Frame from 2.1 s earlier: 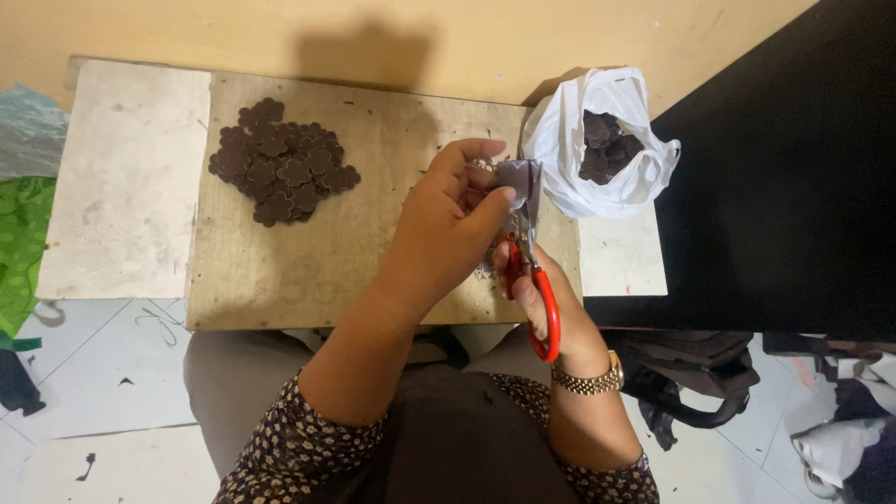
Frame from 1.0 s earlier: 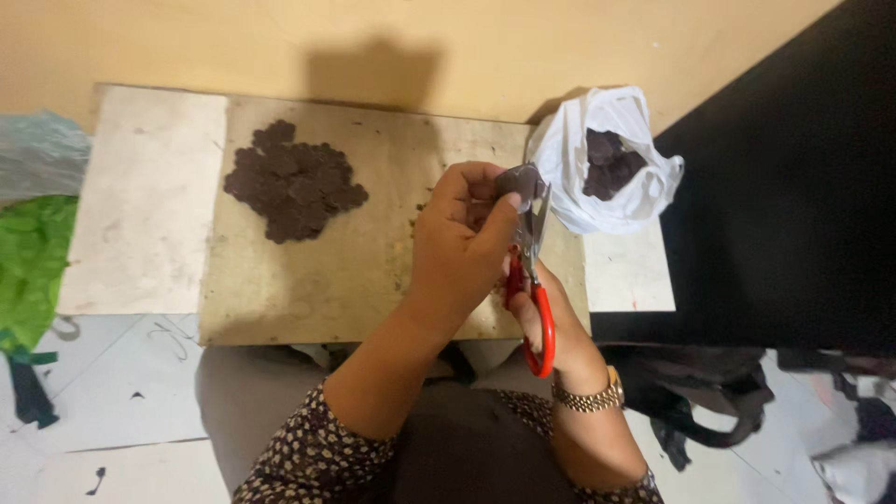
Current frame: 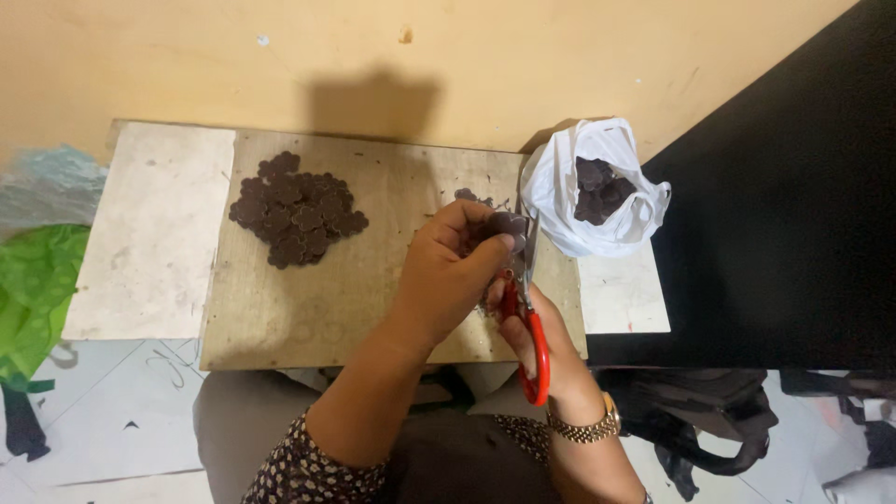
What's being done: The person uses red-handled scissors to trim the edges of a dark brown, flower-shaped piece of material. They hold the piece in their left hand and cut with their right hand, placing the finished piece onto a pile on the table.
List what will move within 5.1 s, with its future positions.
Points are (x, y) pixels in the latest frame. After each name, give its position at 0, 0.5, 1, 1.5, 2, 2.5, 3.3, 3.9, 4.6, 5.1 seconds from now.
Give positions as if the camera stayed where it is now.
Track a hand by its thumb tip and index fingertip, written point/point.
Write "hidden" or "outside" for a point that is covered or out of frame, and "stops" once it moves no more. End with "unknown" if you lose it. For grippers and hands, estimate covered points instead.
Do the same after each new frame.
left hand: (504, 243)/(507, 234) (526, 250)/(516, 225) (528, 255)/(518, 233) (525, 259)/(516, 234) (523, 248)/(513, 228) (517, 248)/(502, 219) (518, 252)/(503, 223) (510, 249)/(491, 219) (508, 246)/(491, 217) (513, 252)/(495, 223)
right hand: (503, 320)/(492, 300) (538, 345)/(491, 302) (536, 334)/(490, 300) (540, 337)/(493, 295) (534, 338)/(498, 308) (532, 323)/(500, 313) (538, 327)/(503, 319) (534, 325)/(504, 324) (532, 321)/(505, 325) (533, 327)/(495, 312)

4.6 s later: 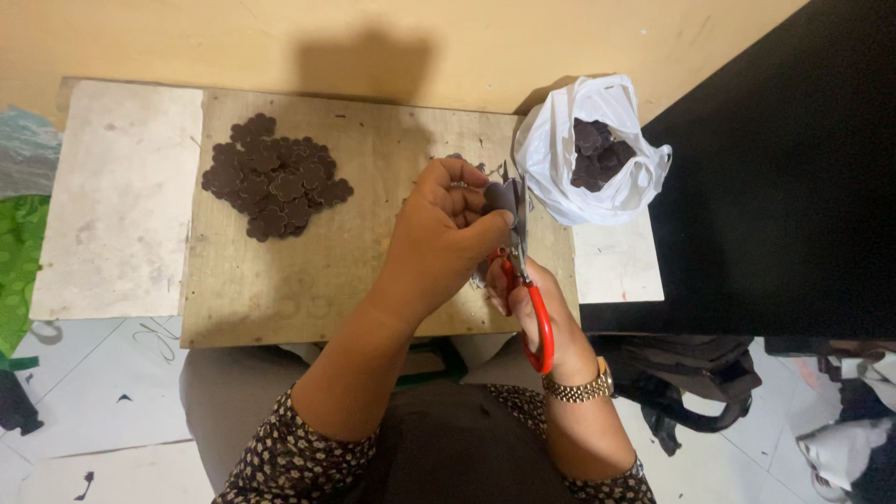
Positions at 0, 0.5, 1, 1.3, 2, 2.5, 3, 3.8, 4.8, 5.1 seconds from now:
dark brown flower-shaped piece: (503, 199) (504, 203) (512, 211) (506, 213) (506, 214) (503, 213) (510, 221) (516, 227) (521, 235) (522, 233)
left hand: (502, 215)/(483, 184) (506, 222)/(488, 191) (508, 227)/(501, 217) (507, 226)/(503, 219) (507, 232)/(504, 221) (509, 226)/(501, 221) (513, 230)/(510, 227) (516, 228)/(509, 228) stops
right hand: (526, 294)/(498, 296) (527, 299)/(487, 283) (529, 306)/(482, 288) (533, 307)/(480, 289) (532, 317)/(477, 267) (523, 307)/(491, 288) (536, 319)/(482, 280) (537, 312)/(481, 288) (535, 322)/(481, 283) (537, 312)/(489, 284)

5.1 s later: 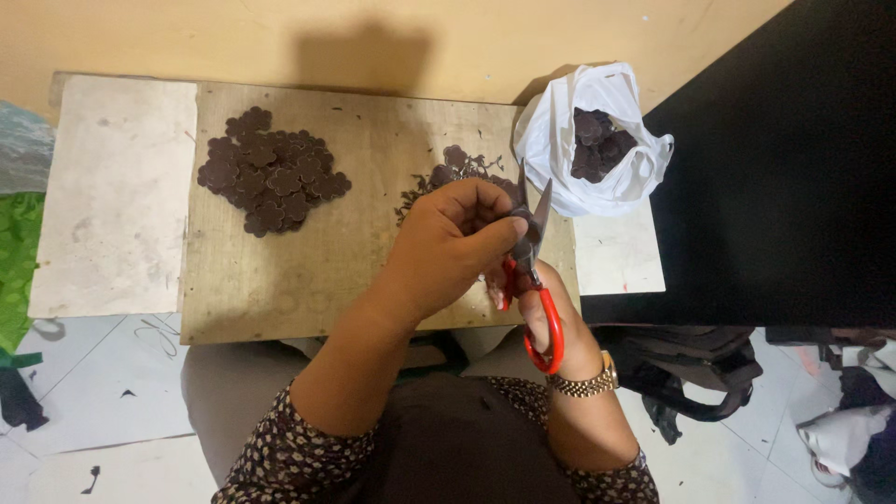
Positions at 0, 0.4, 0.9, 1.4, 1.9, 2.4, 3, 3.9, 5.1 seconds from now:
red-handled scissors: (528, 263) (525, 258) (516, 252) (524, 244) stops
dark brown flower-shaped piece: (522, 225) (514, 216) (501, 209) (504, 213) (501, 207) (498, 205) (494, 202) (491, 192) (493, 192)
left hand: (518, 227)/(511, 221) (511, 218)/(505, 212) (501, 212)/(495, 203) (501, 210)/(508, 201) (505, 212)/(498, 194) (504, 209)/(500, 192) (498, 205)/(495, 187) (502, 207)/(494, 181) (503, 199)/(502, 206)
right hand: (537, 304)/(489, 276) (528, 284)/(503, 293) (517, 281)/(500, 289) (515, 281)/(491, 280) (531, 288)/(495, 285) (520, 282)/(497, 287) (516, 272)/(500, 286) (510, 269)/(501, 284) (516, 266)/(497, 279)

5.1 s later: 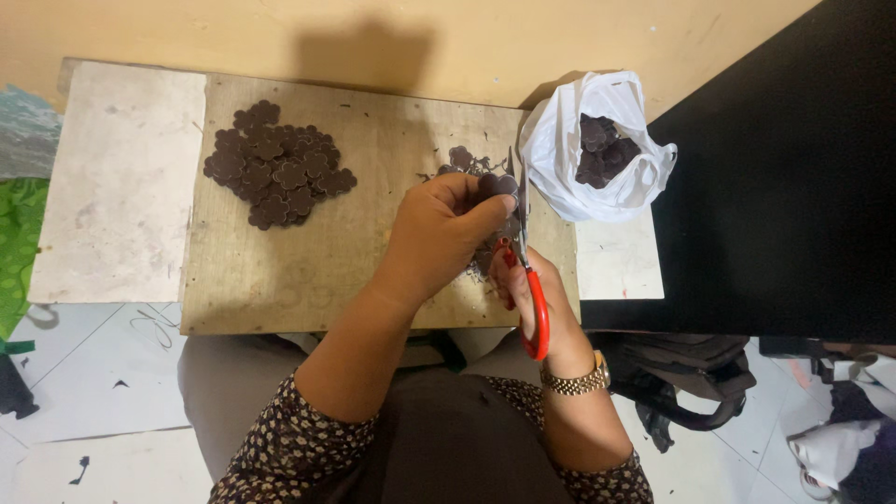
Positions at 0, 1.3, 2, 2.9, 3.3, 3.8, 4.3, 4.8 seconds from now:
dark brown flower-shaped piece: (497, 193) (499, 190) (498, 195) (505, 203) (508, 208) (521, 223) (519, 227) (509, 222)
left hand: (506, 201)/(505, 207) (502, 204)/(492, 225) (499, 212)/(488, 219) (507, 214)/(506, 203) (508, 224)/(499, 223) (520, 234)/(511, 237) (519, 229)/(512, 226) (506, 225)/(504, 225)
right hand: (517, 268)/(497, 280) (519, 271)/(500, 282) (514, 280)/(498, 285) (517, 286)/(486, 276) (523, 284)/(481, 280) (527, 293)/(491, 261) (525, 293)/(486, 254) (527, 296)/(483, 284)

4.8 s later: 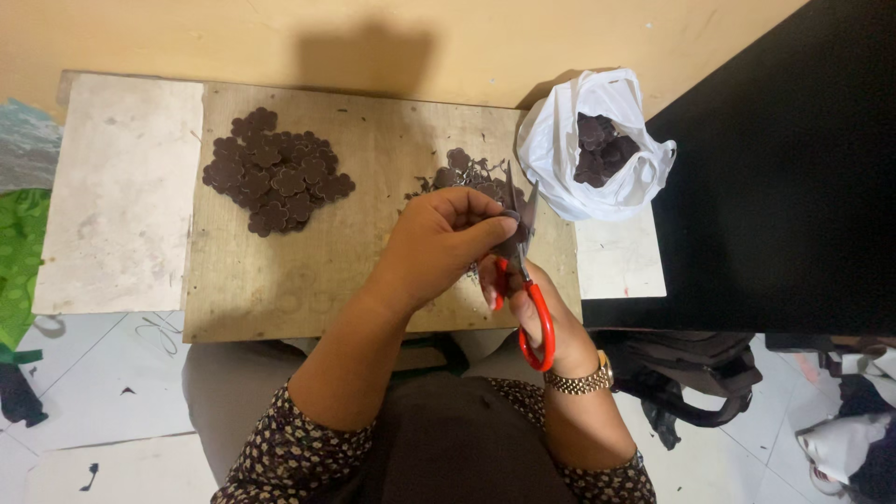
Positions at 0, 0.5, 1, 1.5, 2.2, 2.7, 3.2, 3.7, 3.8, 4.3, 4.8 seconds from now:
red-handled scissors: (518, 256) (515, 251) (522, 251) (516, 258) (541, 247) (538, 248) (567, 270) (551, 263) (549, 263) (543, 258) (538, 256)
dark brown flower-shaped piece: (508, 223) (502, 215) (495, 216) (524, 235) hidden hidden hidden hidden hidden hidden hidden
dark brown flower-shaped piece: hidden hidden hidden hidden hidden hidden (461, 199) (459, 199) (459, 198) (451, 203) (526, 172)
left hand: (505, 226)/(504, 226) (500, 217)/(497, 211) (494, 218)/(493, 209) (514, 252)/(522, 225) (431, 208)/(417, 184) (385, 269)/(303, 219) (487, 261)/(428, 197) (466, 203)/(458, 169) (465, 202)/(461, 169) (466, 189)/(460, 178) (517, 190)/(517, 153)
right hand: (528, 297)/(484, 285) (517, 280)/(499, 291) (516, 273)/(499, 283) (487, 250)/(478, 261) (509, 234)/(501, 256) (506, 242)/(503, 263) (531, 252)/(528, 264) (513, 243)/(515, 254) (510, 244)/(512, 256) (504, 241)/(505, 252) (498, 238)/(503, 246)

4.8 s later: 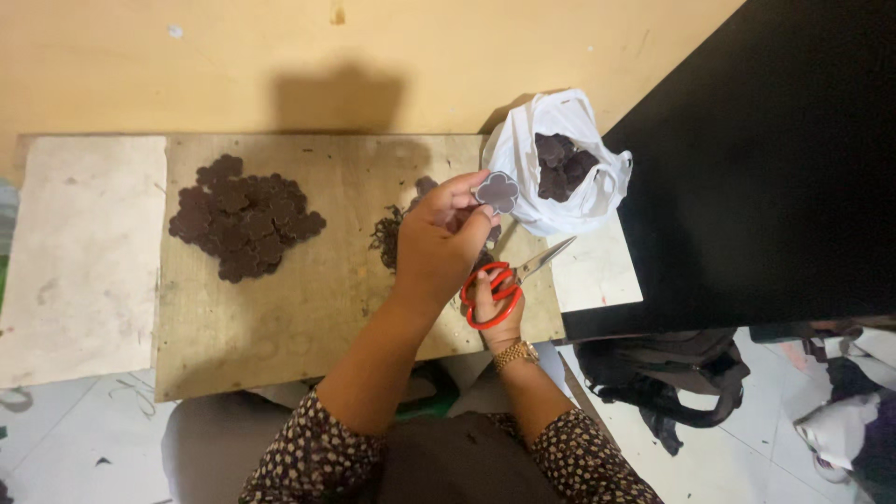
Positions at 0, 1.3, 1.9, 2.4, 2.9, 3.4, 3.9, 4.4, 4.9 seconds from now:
red-handled scissors: (518, 273) (523, 269) (505, 247) (504, 256) (501, 262) stops
dark brown flower-shaped piece: (496, 193) (471, 226) (473, 193) (480, 192) (487, 203) (489, 207) (483, 206) stops
left hand: (488, 211)/(485, 176) (464, 196)/(498, 202) (463, 187)/(473, 184) (477, 202)/(468, 198) (488, 214)/(471, 220) (490, 219)/(476, 229) (485, 220)/(471, 233) (479, 216)/(461, 223) (482, 217)/(461, 228)
right hand: (477, 260)/(483, 267) (482, 264)/(483, 260) (469, 254)/(480, 254) (473, 306)/(456, 275) (508, 318)/(450, 276) (513, 313)/(455, 269) (512, 309)/(459, 287) (501, 300)/(474, 301) (509, 305)/(466, 288)

